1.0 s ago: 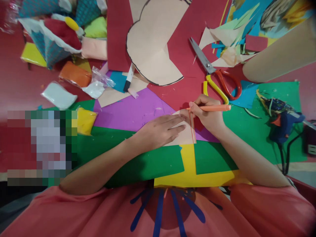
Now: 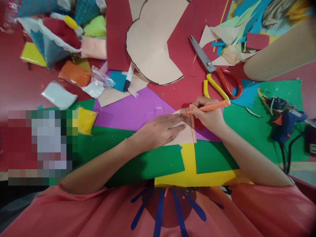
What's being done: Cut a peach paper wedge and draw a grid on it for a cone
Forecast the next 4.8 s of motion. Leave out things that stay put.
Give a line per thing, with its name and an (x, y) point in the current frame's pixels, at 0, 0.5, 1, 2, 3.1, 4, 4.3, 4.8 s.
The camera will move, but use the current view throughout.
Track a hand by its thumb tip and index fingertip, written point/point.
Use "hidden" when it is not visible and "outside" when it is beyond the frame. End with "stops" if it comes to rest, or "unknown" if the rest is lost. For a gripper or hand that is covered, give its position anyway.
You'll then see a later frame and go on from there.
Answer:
peach paper wedge: (181, 128) (181, 129) (181, 128) (181, 127) (178, 118) (177, 114) stops
left hand: (178, 132)/(185, 126) (179, 132)/(185, 126) (178, 132)/(185, 126) (176, 129)/(182, 120) (177, 134)/(183, 122) (175, 130)/(183, 118) stops

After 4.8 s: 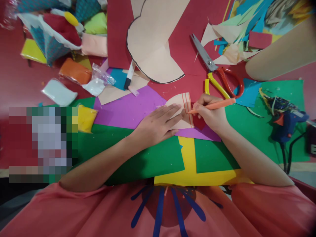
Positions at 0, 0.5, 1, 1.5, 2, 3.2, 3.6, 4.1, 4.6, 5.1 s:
orange marker pen: (212, 107) (208, 108) (208, 109) (211, 108) (208, 109) (212, 108) (209, 110) (209, 111) (218, 105) (216, 105)
peach paper wedge: (178, 113) (176, 109) (176, 109) (176, 108) (176, 108) (176, 107) (176, 108) (176, 107) (176, 108) (184, 124)
left hand: (177, 129)/(184, 114) (175, 126)/(183, 113) (175, 127)/(182, 111) (176, 126)/(182, 110) (174, 126)/(183, 111) (174, 125)/(183, 112) (174, 125)/(182, 112) (174, 125)/(182, 112) (174, 125)/(183, 112) (181, 138)/(189, 128)
right hand: (191, 104)/(200, 112) (188, 103)/(198, 111) (188, 105)/(197, 112) (193, 102)/(201, 111) (188, 104)/(198, 112) (193, 108)/(202, 114) (189, 105)/(201, 115) (188, 110)/(201, 117) (197, 101)/(205, 111) (193, 97)/(199, 109)

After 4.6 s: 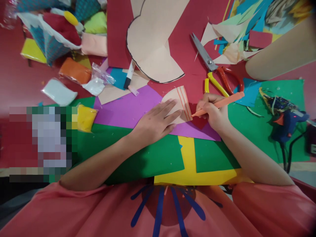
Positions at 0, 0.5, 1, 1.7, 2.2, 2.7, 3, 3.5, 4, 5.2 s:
orange marker pen: (218, 105) (216, 105) (212, 105) (211, 105) (219, 104) (210, 106) (208, 106) (209, 106) stops
peach paper wedge: (176, 107) (183, 123) (184, 124) (183, 124) (183, 123) (182, 118) (182, 118) (182, 117) (182, 117) (180, 112)
left hand: (174, 125)/(182, 112) (181, 138)/(188, 127) (181, 138)/(188, 127) (180, 139)/(188, 127) (180, 140)/(188, 126) (179, 135)/(185, 121) (179, 135)/(185, 121) (178, 135)/(185, 121) (179, 135)/(184, 121) (178, 130)/(183, 115)
right hand: (197, 101)/(205, 111) (193, 96)/(199, 108) (191, 99)/(199, 108) (191, 100)/(199, 109) (195, 96)/(199, 109) (191, 100)/(194, 106) (190, 101)/(195, 107) (189, 102)/(198, 111) (190, 105)/(200, 113) (189, 106)/(198, 114)

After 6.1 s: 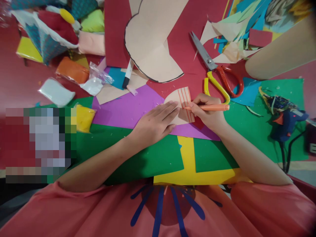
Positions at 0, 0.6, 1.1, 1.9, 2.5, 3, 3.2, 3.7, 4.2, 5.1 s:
orange marker pen: (207, 107) (208, 108) (209, 108) (208, 110) (210, 109) (219, 105) (214, 105) (210, 105) stops
peach paper wedge: (178, 108) (178, 108) (176, 105) (176, 105) (176, 105) (184, 120) (185, 122) (185, 122) (185, 122) (183, 117)
left hand: (174, 124)/(181, 109) (174, 124)/(181, 109) (173, 122)/(180, 106) (173, 122)/(179, 107) (173, 123)/(179, 107) (178, 134)/(187, 121) (180, 138)/(187, 123) (180, 138)/(187, 123) (181, 138)/(187, 123) (179, 135)/(183, 114)
right hand: (187, 104)/(195, 111) (187, 107)/(198, 115) (189, 104)/(198, 113) (188, 110)/(199, 117) (191, 110)/(198, 117) (198, 95)/(197, 103) (193, 96)/(196, 106) (188, 99)/(195, 108) (187, 100)/(195, 108) (194, 96)/(190, 98)

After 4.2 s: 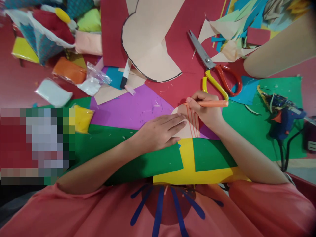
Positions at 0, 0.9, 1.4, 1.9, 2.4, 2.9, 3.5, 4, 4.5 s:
peach paper wedge: (184, 122) (182, 116) (182, 115) (182, 115) (180, 112) (180, 112) (178, 108) (179, 108) (177, 106)
left hand: (180, 137)/(186, 123) (178, 134)/(182, 113) (177, 131)/(181, 112) (178, 131)/(181, 113) (177, 129)/(179, 110) (177, 129)/(180, 109) (174, 125)/(179, 105) (175, 126)/(179, 105) (173, 124)/(176, 103)
right hand: (186, 99)/(194, 108) (192, 95)/(189, 97) (188, 99)/(190, 105) (190, 102)/(193, 109) (188, 100)/(188, 106) (186, 102)/(191, 109) (189, 100)/(187, 106) (187, 103)/(189, 109) (191, 101)/(193, 109)

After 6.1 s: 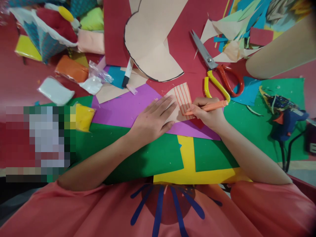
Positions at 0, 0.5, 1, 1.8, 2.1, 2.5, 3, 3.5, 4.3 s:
orange marker pen: (207, 108) (207, 109) (213, 106) (217, 103) (211, 103) (213, 106) (210, 105) (210, 105) (207, 105)
peach paper wedge: (177, 105) (177, 105) (177, 104) (184, 111) (188, 121) (189, 121) (189, 120) (189, 120) (187, 113)
left hand: (174, 122)/(177, 104) (173, 122)/(177, 104) (175, 123)/(175, 104) (178, 130)/(182, 119) (180, 138)/(187, 128) (180, 136)/(186, 127) (180, 136)/(186, 128) (179, 136)/(186, 127) (177, 132)/(184, 121)
right hand: (187, 106)/(194, 116) (186, 109)/(194, 120) (202, 98)/(190, 96) (206, 94)/(195, 91) (194, 95)/(190, 98) (197, 96)/(193, 102) (193, 98)/(194, 107) (192, 99)/(195, 108) (191, 98)/(192, 107)

